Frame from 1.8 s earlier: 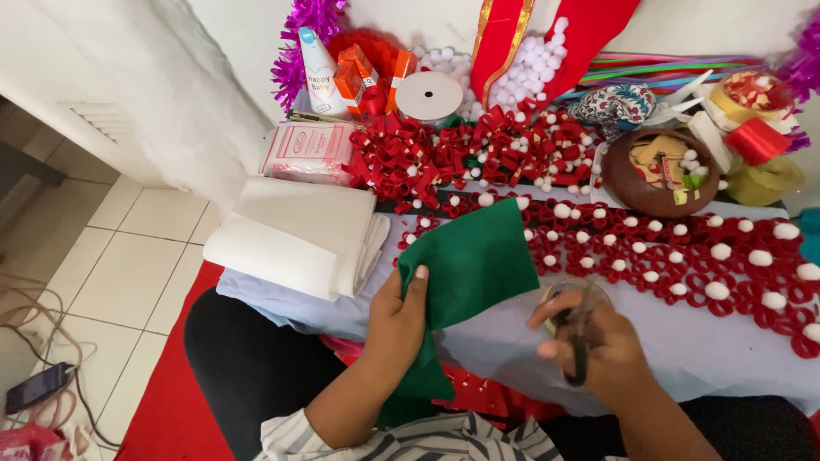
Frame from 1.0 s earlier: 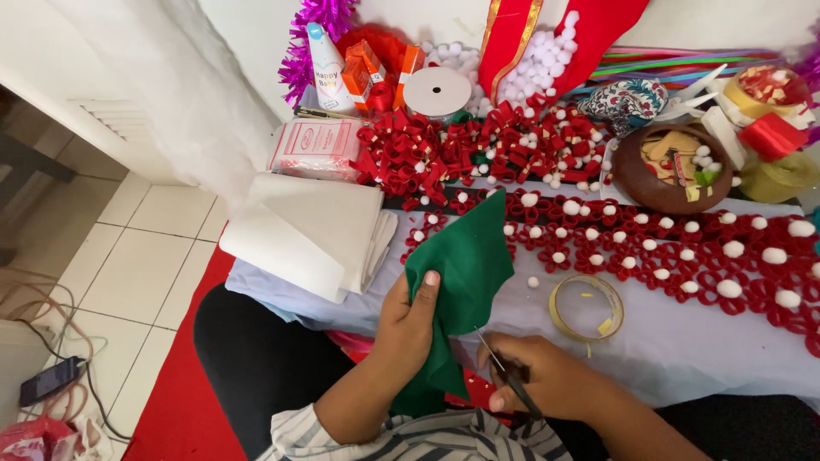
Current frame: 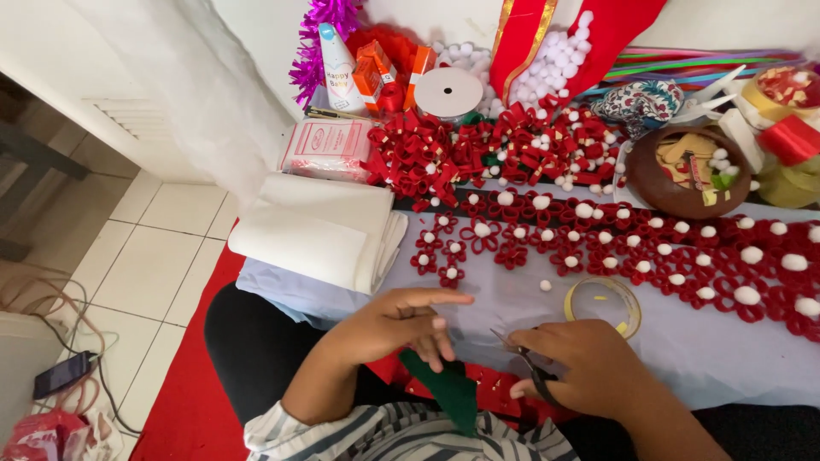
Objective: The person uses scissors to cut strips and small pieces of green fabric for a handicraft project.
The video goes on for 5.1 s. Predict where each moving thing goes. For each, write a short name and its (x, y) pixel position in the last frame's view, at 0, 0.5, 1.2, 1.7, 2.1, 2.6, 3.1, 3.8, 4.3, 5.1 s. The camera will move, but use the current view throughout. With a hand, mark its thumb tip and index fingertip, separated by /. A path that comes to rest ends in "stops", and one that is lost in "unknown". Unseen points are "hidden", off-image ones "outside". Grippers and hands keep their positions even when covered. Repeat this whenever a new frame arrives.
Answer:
black-handled scissors: (529, 364) (596, 335) (708, 322) (722, 311) (643, 298) (527, 379) (587, 331) (600, 314) (581, 324) (577, 356)
long green fabric piece: (445, 388) (468, 380) hidden hidden hidden (453, 429) (502, 368) (547, 382) (519, 345) (478, 340)
left hand: (440, 321)/(471, 301) (482, 393)/(494, 380) (519, 365)/(526, 358) unknown
right hand: (515, 398)/(511, 346) (558, 350)/(564, 310) (675, 309)/(679, 288) (683, 315)/(684, 288) (604, 304)/(614, 271) (505, 408)/(488, 365) (552, 347)/(568, 302) (577, 345)/(571, 298) (549, 334)/(569, 297) (569, 394)/(558, 358)

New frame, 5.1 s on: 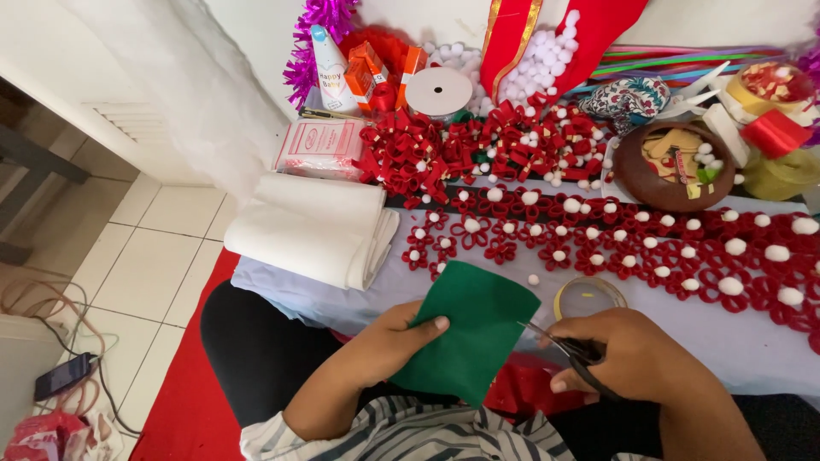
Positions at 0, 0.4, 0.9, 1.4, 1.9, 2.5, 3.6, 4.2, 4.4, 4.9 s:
black-handled scissors: (570, 351) (567, 355) (564, 357) (563, 357) (561, 358) (561, 359) (550, 358) (514, 378) (523, 377) (573, 349)
long green fabric piece: (471, 336) (481, 341) (476, 334) (482, 339) (479, 338) (480, 337) (490, 348) (468, 359) (480, 353) (461, 325)
left hand: (439, 324)/(453, 323) (451, 328)/(466, 325) (447, 322)/(460, 323) (453, 328)/(466, 327) (452, 326)/(465, 327) (452, 327)/(466, 325) (464, 321)/(484, 314) (473, 332)/(482, 315) (487, 329)/(489, 320) (447, 314)/(447, 301)
right hand: (562, 388)/(551, 353) (558, 394)/(552, 363) (550, 394)/(552, 370) (548, 393)/(557, 373) (553, 395)/(554, 369) (554, 394)/(550, 364) (543, 334)/(545, 333) (514, 368)/(509, 357) (512, 361)/(510, 346) (545, 372)/(544, 342)

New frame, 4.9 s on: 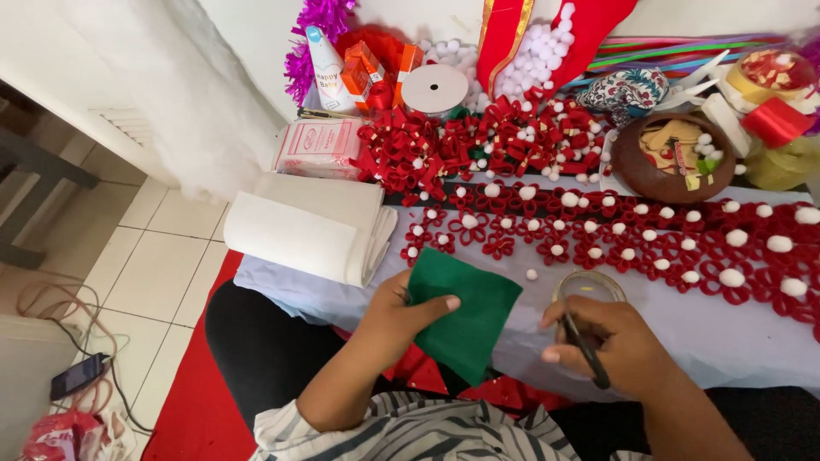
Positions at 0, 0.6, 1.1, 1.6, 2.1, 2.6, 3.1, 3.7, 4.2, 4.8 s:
black-handled scissors: (577, 338) (539, 367) stops
long green fabric piece: (464, 315) (471, 332) (472, 332) (469, 332) (469, 333) (480, 337) (478, 339) (479, 340) (483, 344) (484, 345)
left hand: (450, 304)/(450, 291) (457, 319)/(460, 305) (459, 321)/(462, 308) (456, 321)/(459, 305) (455, 322)/(459, 308) (465, 321)/(469, 310) (443, 300)/(455, 321) (446, 302)/(463, 318) (454, 307)/(471, 322) (460, 309)/(471, 330)
right hand: (549, 361)/(548, 332) (532, 406)/(540, 384) (528, 405)/(539, 383) (530, 402)/(537, 382) (531, 401)/(537, 382) (528, 402)/(539, 378) (531, 400)/(539, 377) (528, 404)/(531, 376) stops

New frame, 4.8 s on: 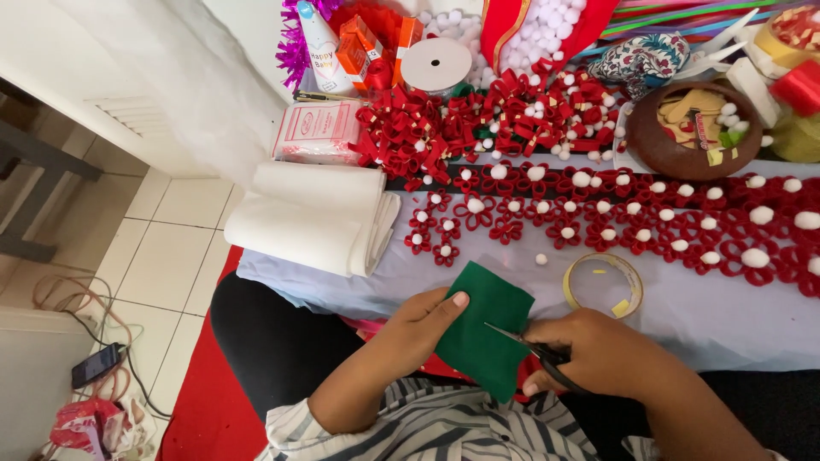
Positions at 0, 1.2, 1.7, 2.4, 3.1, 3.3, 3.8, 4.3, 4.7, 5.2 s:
long green fabric piece: (484, 334) (494, 342) (494, 347) (492, 358) (498, 366) (498, 372) stops
left hand: (459, 297)/(471, 318) (471, 304)/(489, 304) (471, 307)/(492, 309) (469, 307)/(489, 315) (463, 347)/(506, 296) (465, 351)/(511, 329) (481, 354)/(510, 314) (490, 360)/(517, 317) stops
right hand: (539, 392)/(535, 367) (534, 401)/(538, 378) (532, 394)/(533, 369) (528, 396)/(531, 368) (531, 393)/(534, 371) (526, 399)/(534, 377) (526, 398)/(530, 376) (522, 400)/(535, 373) (522, 392)/(538, 377) (528, 392)/(532, 372)

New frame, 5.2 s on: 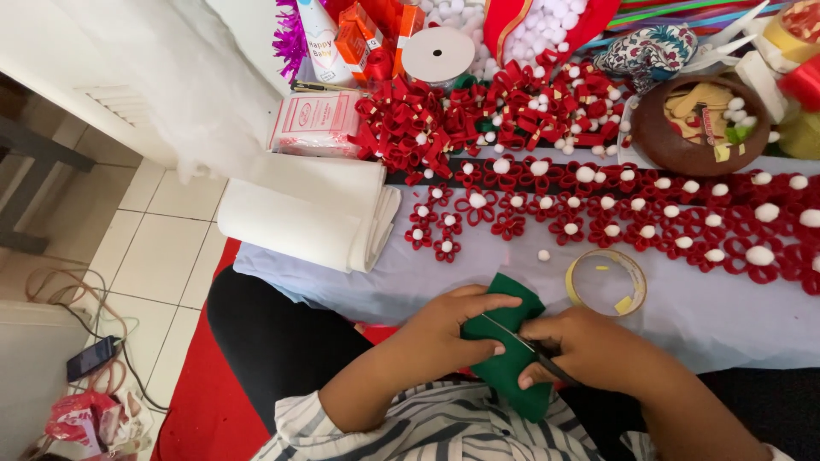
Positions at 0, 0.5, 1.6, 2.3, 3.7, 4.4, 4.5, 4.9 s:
black-handled scissors: (530, 348) (533, 349) (537, 337) (528, 333) (572, 251) (557, 291) (556, 293) (565, 322)
long green fabric piece: (505, 365) (509, 365) (326, 276) (364, 244) (331, 223) stops
short green fabric strip: hidden hidden (293, 138) (302, 110) (485, 270) (496, 293) (492, 304) (486, 299)
left hand: (492, 351)/(517, 307) (493, 353)/(521, 307) (270, 231)/(268, 141) (293, 164)/(288, 119) (481, 263)/(495, 221) (497, 283)/(507, 278) (496, 292)/(495, 279) (489, 282)/(503, 288)
right hand: (531, 384)/(534, 364) (524, 384)/(528, 362) (528, 375)/(522, 350) (514, 368)/(511, 342) (536, 270)/(540, 237) (524, 300)/(536, 273) (525, 304)/(534, 281) (540, 342)/(548, 323)

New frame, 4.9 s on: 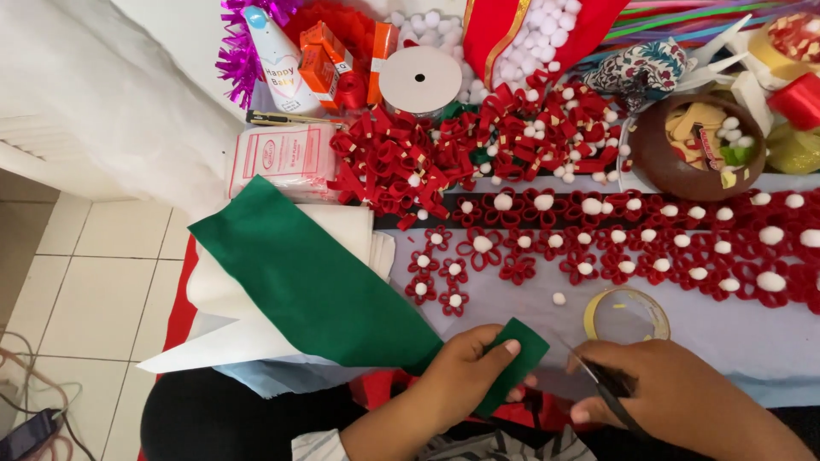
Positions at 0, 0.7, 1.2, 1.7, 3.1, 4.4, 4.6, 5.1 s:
black-handled scissors: (600, 384) (593, 393) (592, 390) (586, 388) (581, 389) (576, 377) (574, 388) (571, 394)
short green fabric strip: (510, 366) (510, 363) (511, 362) (518, 367) (524, 375) (511, 377) (495, 367) (510, 375)
left hand: (511, 346)/(526, 350) (518, 349)/(527, 353) (518, 350)/(525, 353) (525, 356)/(533, 361) (532, 367)/(539, 374) (514, 374)/(524, 380) (503, 368)/(510, 372) (499, 351)/(520, 386)
right hand: (578, 414)/(577, 383) (585, 444)/(600, 419) (575, 437)/(602, 411) (571, 431)/(579, 408) (571, 434)/(576, 406) (561, 404)/(587, 394) (560, 430)/(580, 408) (561, 437)/(575, 415)

